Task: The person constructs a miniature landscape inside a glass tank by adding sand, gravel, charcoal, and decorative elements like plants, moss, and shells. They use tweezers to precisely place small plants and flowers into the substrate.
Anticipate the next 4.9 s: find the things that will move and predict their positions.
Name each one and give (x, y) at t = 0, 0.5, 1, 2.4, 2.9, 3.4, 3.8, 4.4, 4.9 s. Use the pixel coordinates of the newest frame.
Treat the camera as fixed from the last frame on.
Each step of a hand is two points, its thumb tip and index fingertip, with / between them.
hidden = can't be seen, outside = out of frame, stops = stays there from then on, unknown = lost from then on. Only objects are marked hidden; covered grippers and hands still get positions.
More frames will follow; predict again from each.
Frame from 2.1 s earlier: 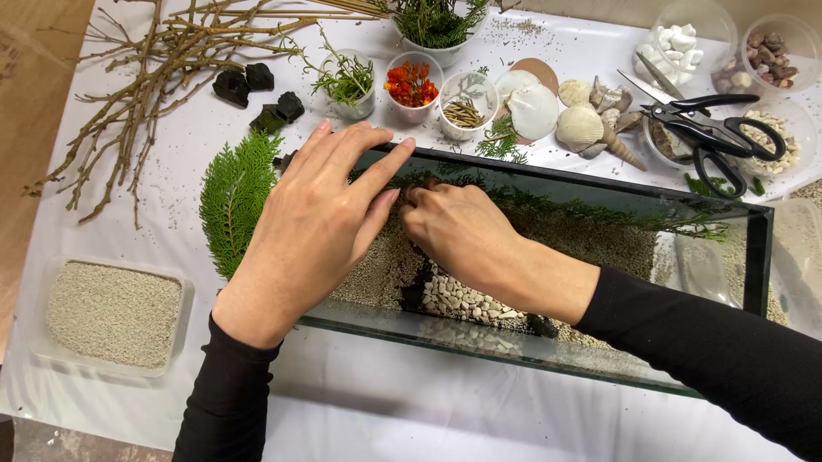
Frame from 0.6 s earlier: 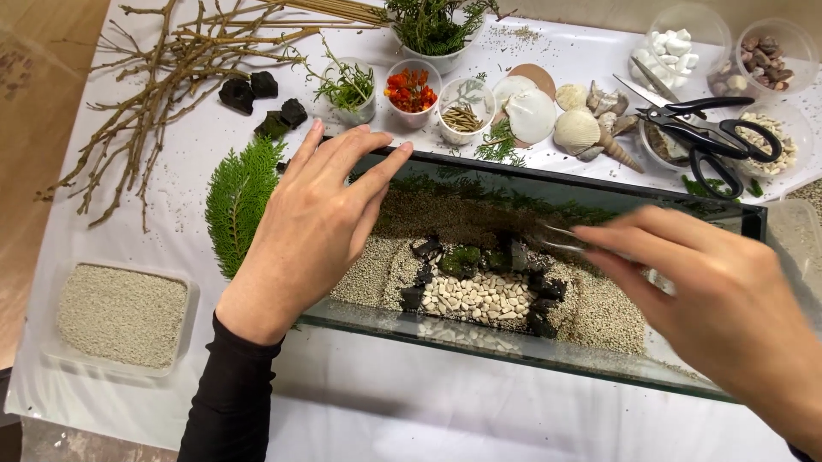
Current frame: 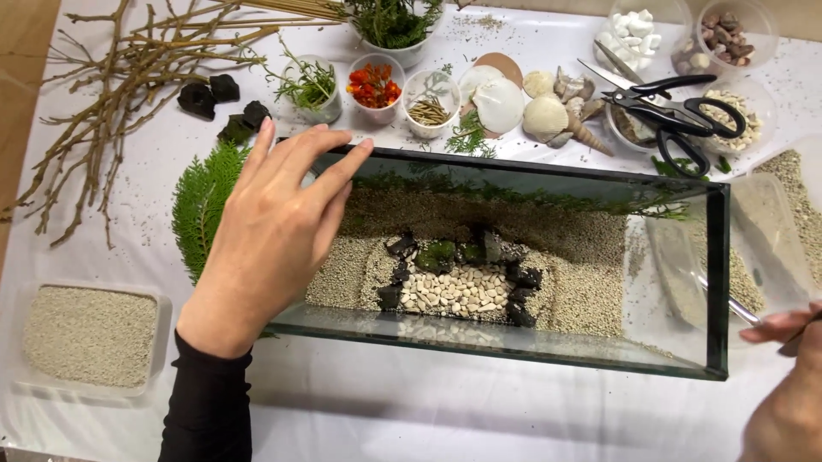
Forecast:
metal tweezers: (796, 341) (765, 287) (765, 260) hidden (425, 101) (430, 83) (436, 83) (438, 140) (441, 229)
short thin wooden stick: hidden hidden hidden hidden hidden hidden hidden (393, 147) (404, 228)
left hand: (343, 195)/(366, 144) (327, 194)/(363, 141) (342, 192)/(357, 139) (352, 192)/(363, 144) (353, 192)/(364, 144) (353, 193)/(365, 145) (354, 190)/(364, 144) (369, 205)/(366, 138) (404, 232)/(394, 227)
right hand: outside/(801, 307) (777, 305)/(782, 264) (766, 287)/(754, 251) (429, 117)/(438, 102) (442, 97)/(446, 103) (443, 92)/(437, 87) (442, 95)/(442, 86) (406, 143)/(415, 137) (413, 231)/(420, 226)

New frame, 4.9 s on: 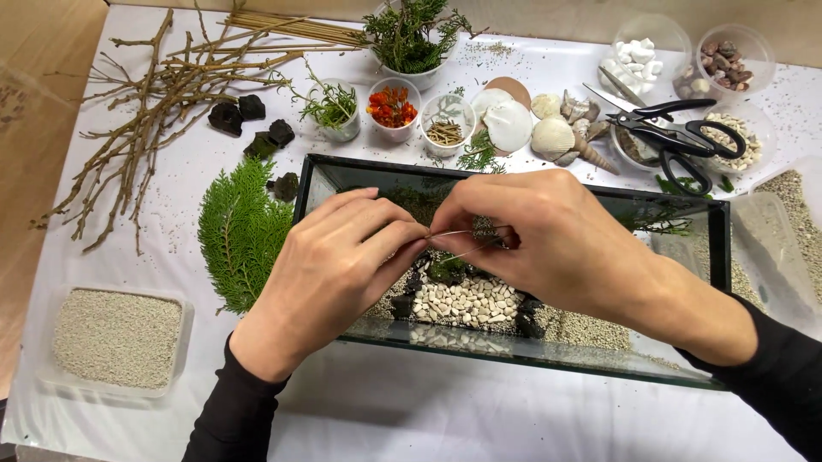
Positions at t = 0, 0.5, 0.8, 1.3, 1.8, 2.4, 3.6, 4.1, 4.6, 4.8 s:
metal tweezers: (462, 239) (564, 238) (606, 271) (639, 294) (625, 277) hidden (515, 263) (475, 255) (459, 246) (458, 248)
short thin wooden stick: (428, 237) (397, 221) (406, 229) (473, 286) hidden hidden (426, 249) (438, 250) stops
left hand: (427, 242)/(417, 237) (401, 228)/(371, 229) (408, 237)/(387, 237) (460, 281)/(457, 285) (492, 284)/(469, 294) (483, 281)/(459, 288) (417, 249)/(407, 249) (431, 250)/(418, 253) stops
right hand: (436, 241)/(443, 236) (543, 265)/(539, 207) (582, 287)/(576, 251) (613, 301)/(599, 268) (610, 290)/(600, 265) (626, 278)/(606, 284) (520, 281)/(504, 249) (477, 259)/(460, 240) (481, 250)/(462, 235) (481, 251)/(464, 239)

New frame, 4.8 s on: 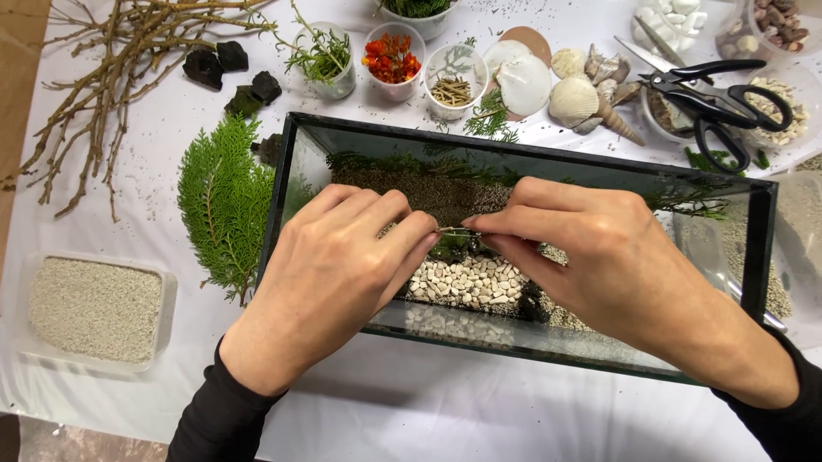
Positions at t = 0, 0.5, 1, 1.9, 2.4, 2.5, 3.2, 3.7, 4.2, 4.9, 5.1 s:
left hand: (433, 230)/(411, 239) (420, 255)/(418, 216) (385, 223)/(379, 197) (390, 225)/(384, 202) (391, 223)/(387, 202) (393, 225)/(387, 203) (392, 225)/(387, 206) (392, 225)/(386, 201) (386, 219)/(384, 192) (374, 199)/(369, 151) (363, 189)/(356, 123)
right hand: (489, 236)/(470, 222) (485, 245)/(466, 230) (425, 276)/(425, 285) (412, 270)/(425, 288) (412, 273)/(422, 286) (413, 272)/(424, 287) (413, 273)/(424, 288) (404, 280)/(419, 289) (403, 278)/(419, 288) (401, 285)/(412, 288) (400, 291)/(406, 289)

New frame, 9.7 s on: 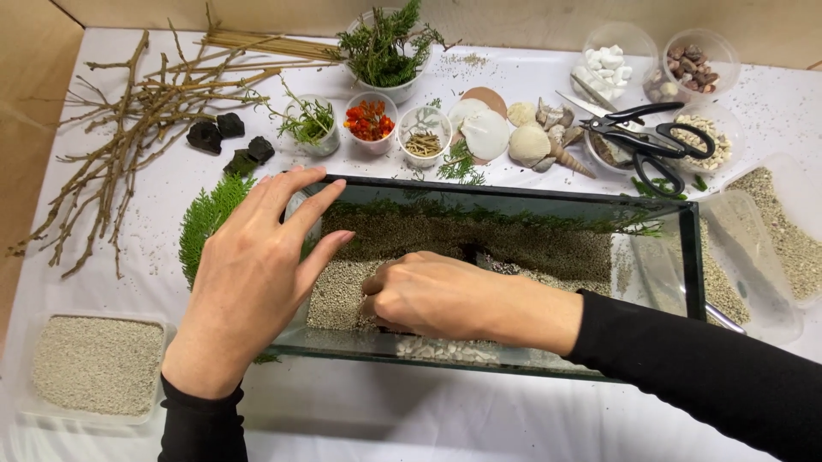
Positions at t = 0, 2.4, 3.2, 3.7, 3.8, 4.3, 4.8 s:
metal tweezers: hidden hidden hidden (464, 77) (443, 62) (423, 32) (470, 2)
small green conifer sprig: hidden (431, 33) (431, 33) (431, 33) (431, 33) (409, 29) (445, 12)
left hand: (345, 233)/(338, 185) (348, 228)/(338, 174) (340, 218)/(335, 171) (337, 213)/(333, 173) stops
right hand: (390, 308)/(396, 311) (821, 295)/(732, 258) (561, 193)/(537, 159) (460, 88)/(459, 81) (445, 71)/(437, 52) (433, 36)/(429, 30) (452, 9)/(450, 4)

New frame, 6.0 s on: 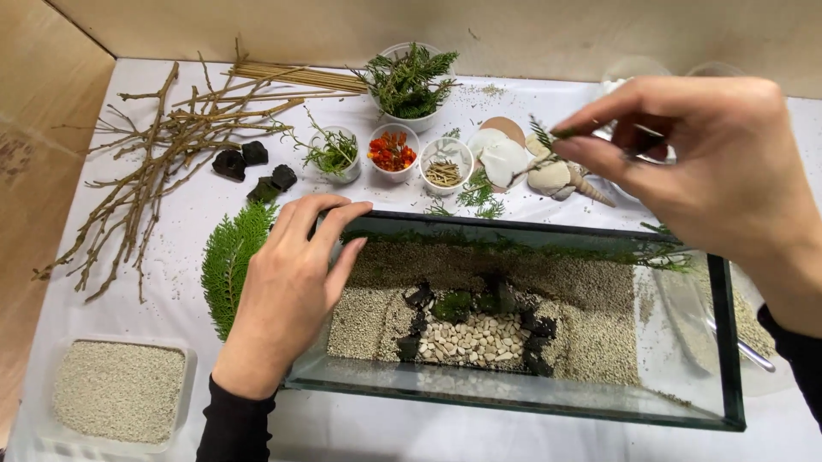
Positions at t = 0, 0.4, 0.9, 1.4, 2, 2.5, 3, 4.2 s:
metal tweezers: (627, 145) (654, 166) (613, 230) (593, 377) (548, 325) (466, 307) (439, 299) hidden
small green conifer sprig: (545, 141) (583, 181) (531, 257) (510, 374) (454, 305) (424, 304) (414, 309) hidden
left hand: (362, 242)/(361, 206) (360, 240)/(363, 208) (374, 250)/(369, 209) (476, 357)/(456, 353) (407, 316)/(437, 283) (417, 306)/(419, 282) (399, 302)/(414, 264) (333, 277)/(332, 257)
right hand: (559, 150)/(564, 129) (596, 179)/(614, 160) (550, 251)/(550, 228) (522, 376)/(531, 372) (525, 340)/(513, 291) (490, 322)/(454, 285) (464, 311)/(443, 293) (387, 262)/(385, 260)

